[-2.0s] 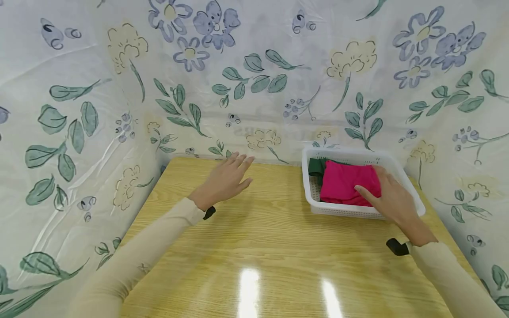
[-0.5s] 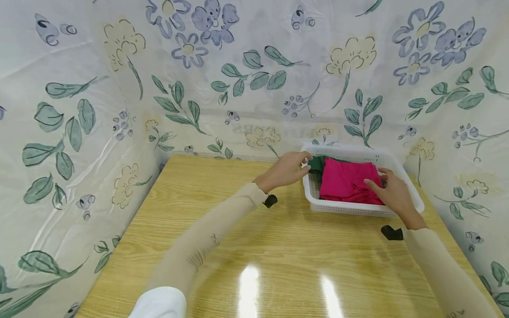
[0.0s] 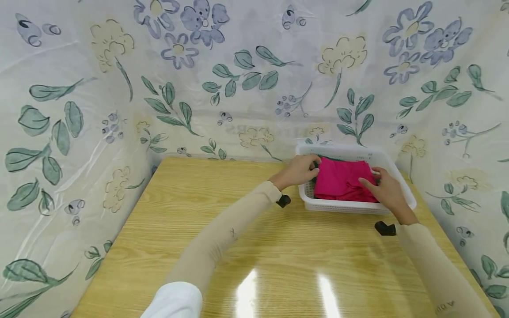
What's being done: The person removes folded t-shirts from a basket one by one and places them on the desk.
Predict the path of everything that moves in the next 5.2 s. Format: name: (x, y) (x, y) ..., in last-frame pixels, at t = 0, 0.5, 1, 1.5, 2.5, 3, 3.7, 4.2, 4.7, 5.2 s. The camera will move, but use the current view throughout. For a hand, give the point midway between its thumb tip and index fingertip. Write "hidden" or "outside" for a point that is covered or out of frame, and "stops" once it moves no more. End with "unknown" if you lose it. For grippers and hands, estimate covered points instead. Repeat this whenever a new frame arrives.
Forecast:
left hand: (306, 166) (312, 172) (317, 172) (319, 172) (319, 172) (321, 168) (318, 173) (316, 166) (318, 170) (315, 166)
right hand: (351, 173) (350, 172) (349, 171) (346, 173) (346, 174) (343, 171) (342, 171) (347, 165) (348, 161) (347, 159)

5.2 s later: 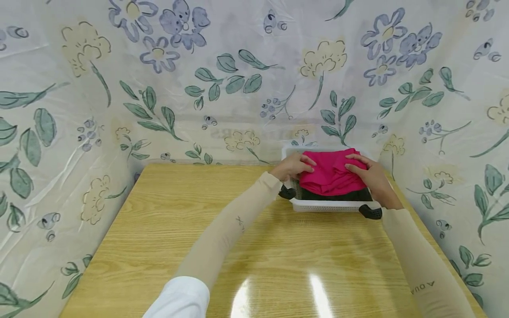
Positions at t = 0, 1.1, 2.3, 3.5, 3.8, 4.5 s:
folded pink t-shirt: (332, 172) (301, 168) (253, 170) (208, 178) (197, 181) (185, 190)
left hand: (301, 168) (270, 163) (224, 166) (178, 174) (169, 177) (156, 186)
right hand: (331, 159) (302, 161) (256, 164) (211, 174) (201, 178) (189, 185)

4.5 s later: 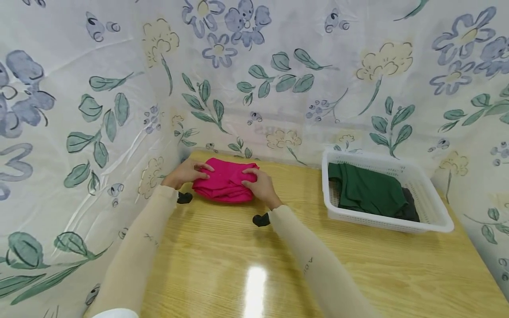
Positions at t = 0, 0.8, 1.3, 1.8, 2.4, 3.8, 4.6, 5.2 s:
folded dark green t-shirt: (367, 189) (367, 189) (367, 189) (367, 189) (367, 189) (367, 189) (367, 189) (378, 188)
left hand: (200, 173) (193, 178) (192, 172) (218, 164) (248, 163) (324, 168) (340, 177) (344, 178)
right hand: (230, 177) (227, 178) (234, 175) (248, 169) (274, 160) (354, 162) (382, 174) (382, 184)

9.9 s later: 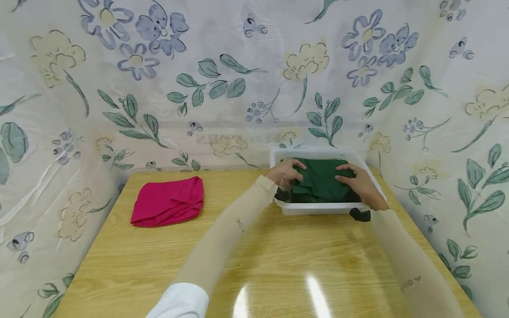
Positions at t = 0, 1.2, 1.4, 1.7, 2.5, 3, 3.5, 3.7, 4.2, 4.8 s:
folded dark green t-shirt: (321, 178) (304, 169) (297, 167) (284, 166) (245, 166) (228, 173) (221, 180) (219, 182) (221, 186) (223, 194)
left hand: (291, 174) (272, 161) (266, 160) (255, 160) (217, 163) (199, 169) (193, 176) (191, 178) (194, 183) (198, 191)
right hand: (322, 173) (311, 164) (304, 162) (294, 161) (260, 161) (241, 167) (231, 174) (229, 177) (230, 179) (234, 188)

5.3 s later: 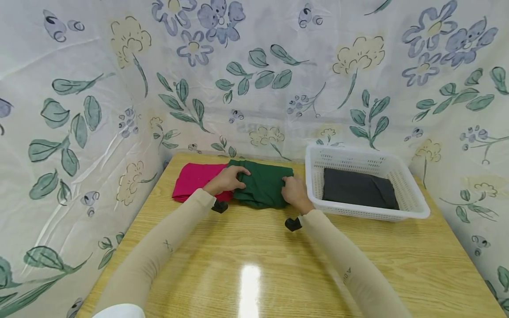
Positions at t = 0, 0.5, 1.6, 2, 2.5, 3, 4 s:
left hand: (236, 180) (234, 179) (275, 164) (293, 163) (316, 167) (330, 176) (335, 181)
right hand: (271, 181) (264, 179) (304, 158) (323, 160) (343, 163) (358, 171) (374, 177)

